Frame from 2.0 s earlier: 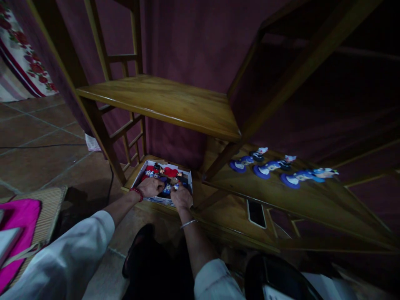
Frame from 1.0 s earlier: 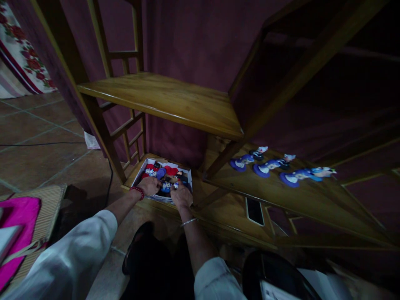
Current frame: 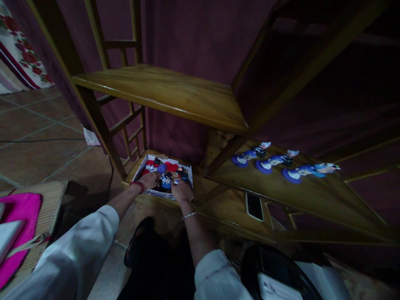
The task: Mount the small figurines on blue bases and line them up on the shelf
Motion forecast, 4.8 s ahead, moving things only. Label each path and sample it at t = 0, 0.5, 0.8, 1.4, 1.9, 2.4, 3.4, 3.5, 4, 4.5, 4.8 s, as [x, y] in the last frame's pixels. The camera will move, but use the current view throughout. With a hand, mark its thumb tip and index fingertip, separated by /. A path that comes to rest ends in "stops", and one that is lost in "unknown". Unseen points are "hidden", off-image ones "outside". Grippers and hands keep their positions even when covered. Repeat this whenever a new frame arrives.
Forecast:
small white and purple figurine: [176, 181] [177, 181] [177, 181] [176, 181] [176, 182] [176, 181] [180, 179] [179, 179] [183, 185] [194, 208] [204, 256]
round blue base: [161, 168] [161, 168] [161, 168] [161, 168] [161, 168] [162, 173] [163, 172] [163, 172] [161, 196] [166, 252] outside
left hand: [157, 183]/[160, 180] [150, 175]/[154, 172] [153, 175]/[154, 170] [157, 184]/[164, 174] [157, 182]/[167, 170] [161, 178]/[163, 175] unknown
right hand: [174, 183]/[177, 182] [174, 182]/[176, 181] [174, 182]/[177, 181] [174, 182]/[176, 181] [174, 183]/[177, 181] [174, 182]/[177, 182] [176, 180]/[176, 177] [176, 179]/[176, 176] [177, 185]/[177, 181] [184, 213]/[184, 199] [188, 273]/[189, 233]

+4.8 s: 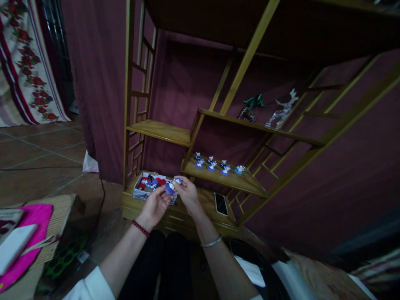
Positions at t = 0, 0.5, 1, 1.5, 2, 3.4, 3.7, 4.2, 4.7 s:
small white and purple figurine: [178, 181] [183, 190] [187, 203] [188, 199] [187, 192] [188, 194] [190, 194] [189, 197] [191, 199]
round blue base: [169, 189] [172, 198] [177, 210] [177, 208] [179, 201] [183, 204] [184, 205] stops
left hand: [166, 186]/[167, 186] [168, 195]/[172, 195] [172, 204]/[178, 207] [173, 201]/[180, 205] [175, 194]/[181, 199] [178, 195]/[186, 198] [179, 196]/[187, 198] [177, 198]/[183, 201] [182, 203]/[185, 203]
right hand: [173, 182]/[174, 178] [178, 196]/[178, 186] [183, 211]/[183, 196] [184, 206]/[184, 194] [185, 199]/[184, 187] [188, 202]/[182, 194] [188, 203]/[186, 196] [187, 202]/[186, 197] [187, 204]/[188, 199]

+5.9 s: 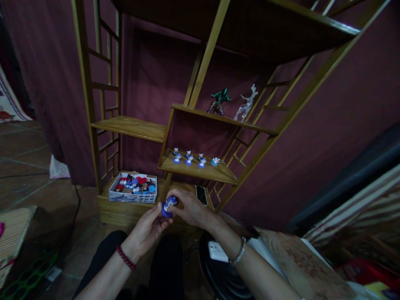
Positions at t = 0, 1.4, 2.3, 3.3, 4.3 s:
small white and purple figurine: [171, 202] [158, 191] [159, 191] [169, 190] [176, 187]
round blue base: [166, 211] [155, 200] [156, 200] [165, 199] [174, 197]
left hand: [164, 205]/[169, 207] [150, 196]/[155, 198] [152, 195]/[157, 196] [161, 194]/[166, 194] [170, 190]/[177, 191]
right hand: [169, 207]/[167, 201] [156, 198]/[156, 191] [157, 199]/[157, 190] [167, 199]/[167, 189] [178, 197]/[177, 185]

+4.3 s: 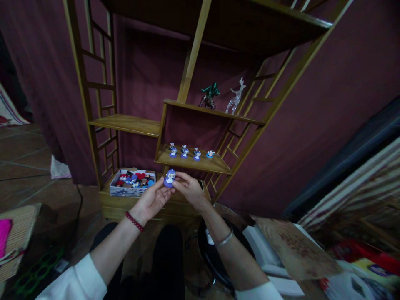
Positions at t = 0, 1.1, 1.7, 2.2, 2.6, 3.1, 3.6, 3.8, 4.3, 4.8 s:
small white and purple figurine: [171, 175] [196, 183] [207, 175] [204, 172] [201, 167] [195, 160] [193, 156] [190, 157] stops
round blue base: [169, 183] [193, 190] [204, 182] [201, 177] [199, 172] [192, 164] [191, 160] [189, 161] stops
left hand: [165, 178]/[171, 179] [190, 185]/[193, 187] [202, 182]/[205, 180] [200, 178]/[202, 176] [199, 173]/[201, 171] [191, 167]/[191, 163] [184, 162]/[185, 159] [179, 160]/[179, 157] [173, 158]/[172, 153] [179, 154]/[173, 150]
right hand: [173, 183]/[171, 173] [195, 189]/[193, 184] [207, 180]/[204, 177] [203, 176]/[201, 173] [201, 170]/[199, 168] [194, 163]/[193, 161] [192, 159]/[192, 157] [190, 160]/[190, 157] [189, 160]/[188, 159] [187, 162]/[187, 160]

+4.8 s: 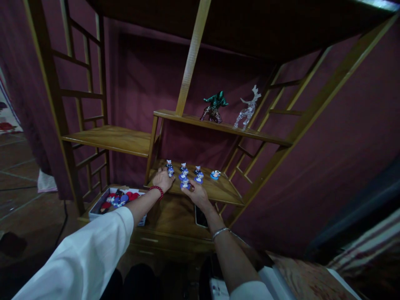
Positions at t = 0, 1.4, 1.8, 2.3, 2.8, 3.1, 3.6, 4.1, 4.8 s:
left hand: [174, 177]/[168, 171] [167, 175]/[164, 170] [166, 175]/[163, 169] [171, 184]/[174, 182] [182, 180]/[182, 175] [185, 179]/[182, 175] [185, 179]/[182, 177] [180, 179]/[177, 175] [179, 179]/[176, 171]
right hand: [183, 188]/[184, 184] [183, 188]/[185, 185] [183, 188]/[185, 186] [183, 189]/[185, 187] [187, 190]/[189, 189] [187, 190]/[189, 188] [187, 190]/[189, 187] [186, 187]/[189, 185] [185, 181]/[188, 174]

